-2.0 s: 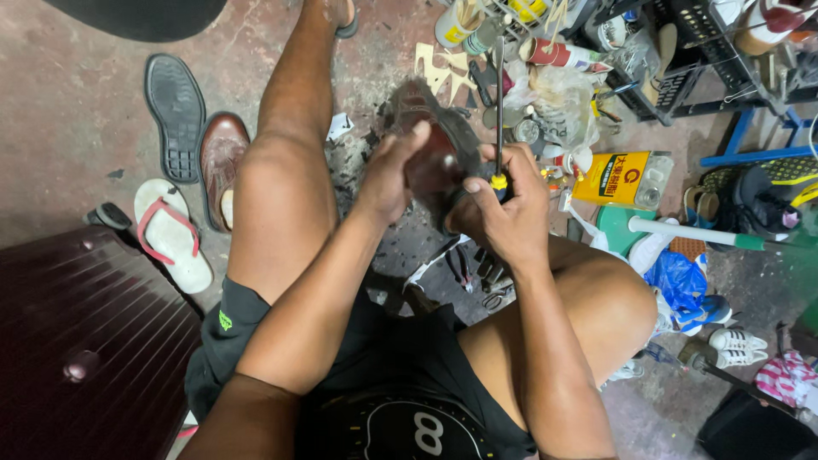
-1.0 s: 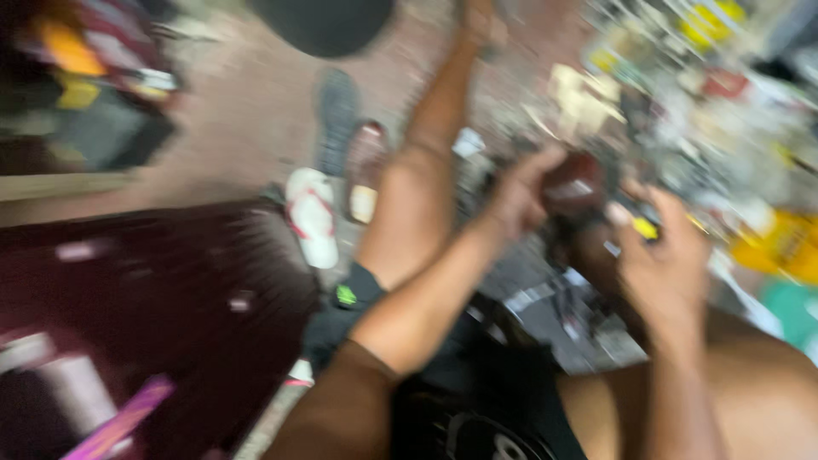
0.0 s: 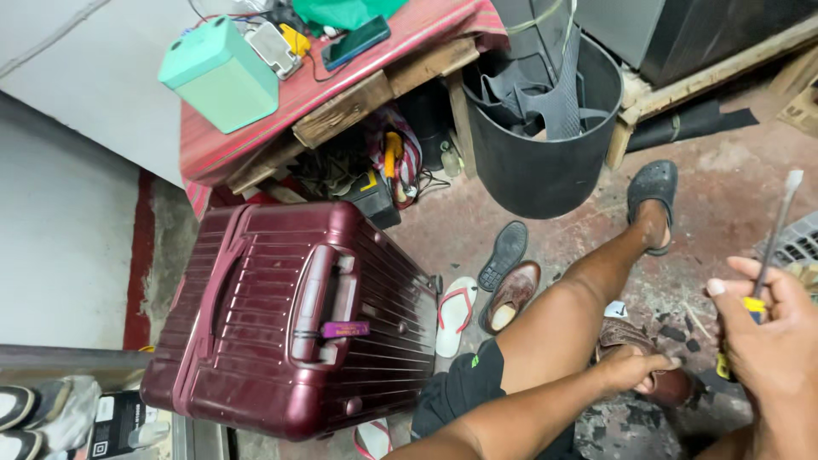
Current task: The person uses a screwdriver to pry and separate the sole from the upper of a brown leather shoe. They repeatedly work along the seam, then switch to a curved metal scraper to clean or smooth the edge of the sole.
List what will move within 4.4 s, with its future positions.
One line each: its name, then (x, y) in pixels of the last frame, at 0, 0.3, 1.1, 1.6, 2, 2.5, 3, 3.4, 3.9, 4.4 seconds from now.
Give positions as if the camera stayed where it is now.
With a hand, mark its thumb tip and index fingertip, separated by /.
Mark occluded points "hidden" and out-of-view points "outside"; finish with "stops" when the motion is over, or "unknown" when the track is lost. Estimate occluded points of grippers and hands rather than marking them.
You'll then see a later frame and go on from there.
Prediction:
brown leather shoe with worn black sole: (649, 363) (651, 367) (661, 363) (669, 371) (672, 376) (644, 358) (623, 358) stops
yellow and black flathead screwdriver: (762, 281) (772, 312) outside outside outside (756, 447) (662, 459) (642, 443) stops
left hand: (698, 357)/(673, 382) (707, 374)/(689, 392) (676, 338)/(683, 357) (662, 336)/(675, 346) (671, 349)/(679, 355) (696, 388)/(665, 399) (659, 401)/(630, 385) (654, 403)/(631, 395) stops
right hand: (714, 288)/(732, 269) (732, 300)/(752, 283) outside outside outside outside/(761, 456) outside outside/(643, 453) (639, 458)/(641, 445) (643, 453)/(642, 444)

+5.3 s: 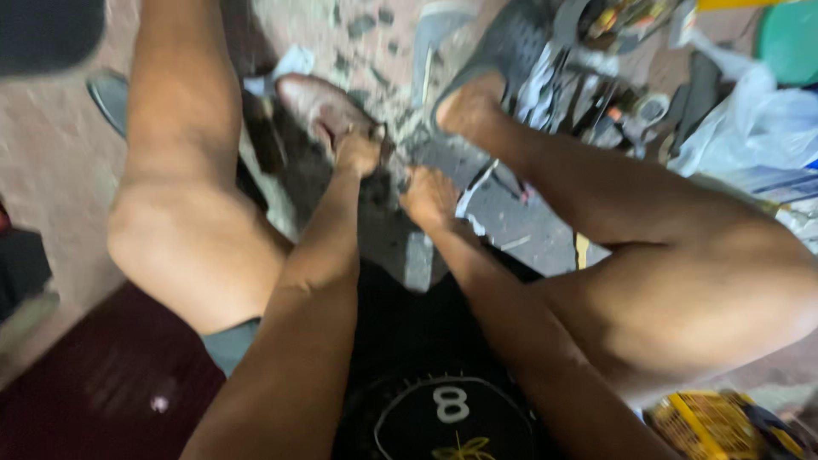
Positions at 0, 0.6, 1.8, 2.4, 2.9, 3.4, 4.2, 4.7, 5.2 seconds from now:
yellow and black flathead screwdriver: (404, 169) (414, 166) (417, 130) (403, 157) (401, 162) (408, 165) (419, 153) (402, 162) (423, 148)
left hand: (387, 119)/(369, 132) (391, 137)/(369, 141) (389, 134)/(373, 143) (383, 134)/(371, 144) (385, 134)/(370, 142) (386, 134)/(374, 140) (393, 138)/(379, 145) (394, 137)/(357, 145) (384, 145)/(374, 157)
right hand: (404, 195)/(405, 177) (416, 169)/(411, 159) (435, 122)/(418, 121) (413, 175)/(409, 166) (408, 185)/(408, 178) (417, 186)/(412, 171) (443, 184)/(420, 155) (410, 185)/(397, 159) (445, 162)/(417, 141)

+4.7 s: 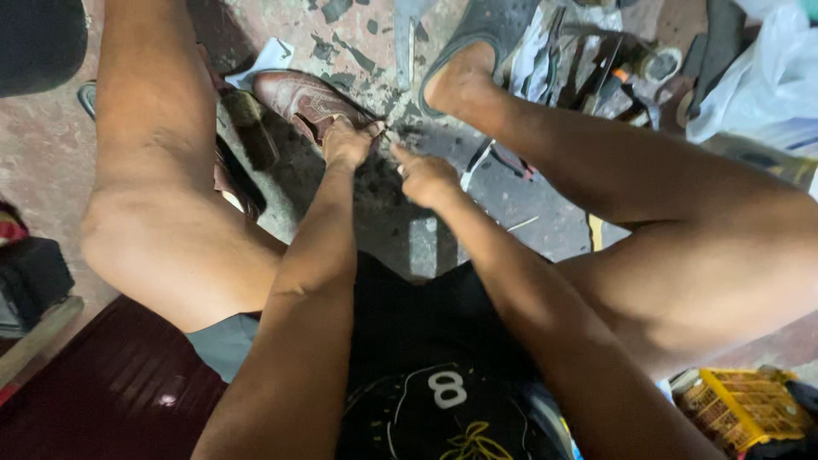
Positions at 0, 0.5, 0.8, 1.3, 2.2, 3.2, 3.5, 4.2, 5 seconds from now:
brown leather shoe with worn black sole: (312, 105) (310, 109) (312, 106) (314, 107) (311, 104) (311, 103) (311, 109) (259, 137) (95, 154)
yellow and black flathead screwdriver: (394, 144) (414, 127) (414, 141) (394, 140) (398, 151) (393, 150) (410, 151) (449, 254) (93, 93)
left hand: (385, 119)/(348, 131) (374, 128)/(366, 142) (368, 116)/(363, 138) (365, 109)/(360, 131) (375, 109)/(357, 129) (373, 110)/(364, 124) (369, 100)/(362, 115) (258, 141)/(279, 121) (148, 198)/(196, 139)
right hand: (404, 168)/(389, 142) (439, 140)/(407, 121) (413, 145)/(412, 143) (412, 158)/(402, 137) (397, 156)/(393, 152) (398, 179)/(392, 158) (414, 159)/(401, 137) (467, 294)/(460, 240) (126, 240)/(146, 76)

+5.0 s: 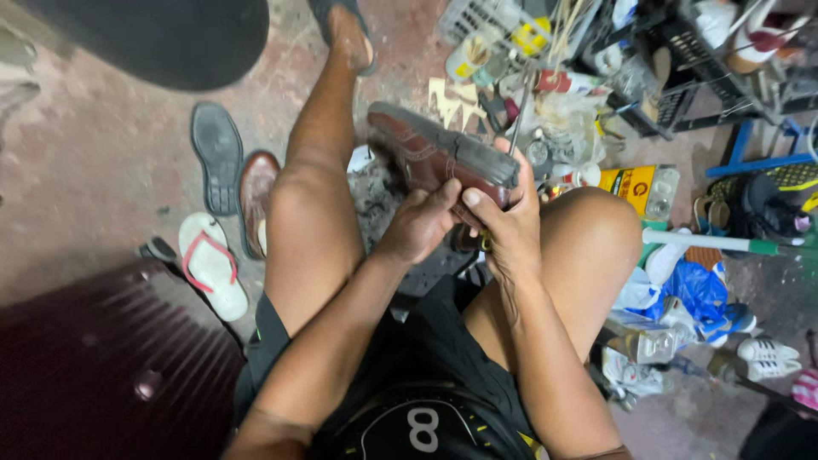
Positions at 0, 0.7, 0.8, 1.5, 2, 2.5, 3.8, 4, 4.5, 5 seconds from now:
brown leather shoe with worn black sole: (441, 157) (473, 199) (494, 210) (569, 255) (550, 265) (536, 264) (536, 216) (566, 217) (563, 255) (582, 239)
yellow and black flathead screwdriver: (514, 143) (565, 176) (594, 182) (596, 236) (574, 227) (569, 226) (588, 235) (603, 230) (611, 245) (617, 251)
left hand: (451, 184)/(480, 173) outside outside (599, 312)/(604, 238) (567, 257)/(545, 241) (551, 291)/(543, 238) (529, 205)/(512, 186) (569, 226)/(545, 198) (584, 249)/(562, 203) (571, 217)/(564, 200)
right hand: (470, 192)/(498, 146) (539, 228)/(522, 188) (552, 248)/(552, 193) (534, 295)/(584, 229) (515, 292)/(558, 233) (535, 286)/(549, 233) (547, 235)/(545, 244) (564, 231)/(560, 211) (583, 238)/(557, 223) (579, 242)/(560, 226)

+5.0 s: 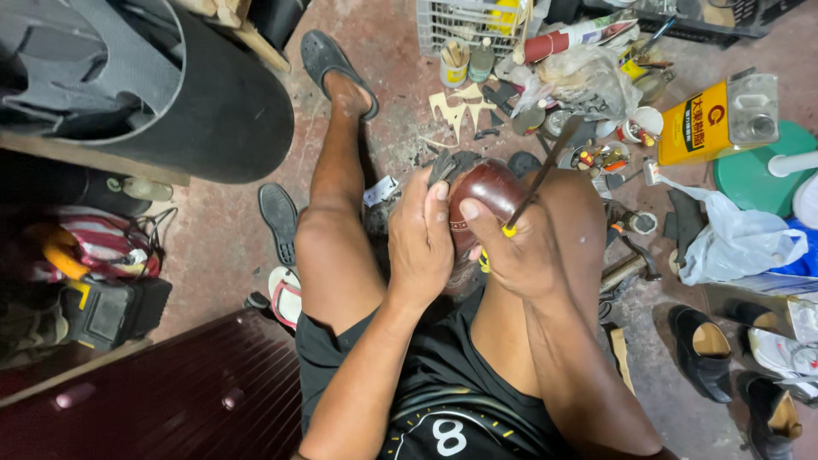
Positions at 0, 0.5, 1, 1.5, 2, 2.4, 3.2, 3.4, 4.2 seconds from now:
brown leather shoe with worn black sole: (476, 204) (487, 193) (497, 191) (430, 197) (412, 198) (408, 198) (436, 185) (420, 204) (423, 216)
yellow and black flathead screwdriver: (525, 206) (537, 194) (556, 196) (517, 177) (480, 191) (459, 215) (476, 233) (466, 254) (466, 264)
left hand: (438, 188)/(445, 172) (453, 171)/(460, 155) (459, 160)/(472, 153) (439, 269)/(441, 267) (431, 234)/(456, 234) (405, 207)/(437, 222) (429, 184)/(437, 183) (427, 207)/(428, 214) (452, 219)/(432, 233)
right hand: (469, 209)/(459, 198) (485, 188)/(470, 185) (497, 187)/(482, 179) (483, 169)/(464, 179) (455, 186)/(442, 202) (436, 212)/(436, 247) (480, 256)/(483, 232) (470, 274)/(471, 249) (471, 298)/(474, 273)

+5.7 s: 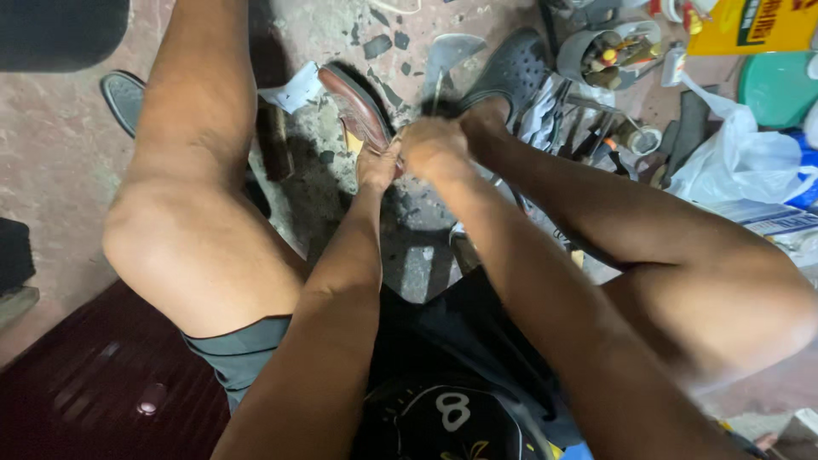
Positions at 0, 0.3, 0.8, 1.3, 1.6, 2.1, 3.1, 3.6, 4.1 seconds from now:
yellow and black flathead screwdriver: (409, 143) (437, 152) (425, 193) (420, 190) (423, 191) (445, 161) (422, 195) (422, 192) hidden
right hand: (414, 157)/(416, 149) (446, 140)/(440, 140) (435, 214)/(429, 195) (432, 218)/(428, 198) (433, 216)/(427, 204) (455, 162)/(441, 147) (433, 224)/(429, 199) (434, 211)/(428, 193) (446, 211)/(432, 187)

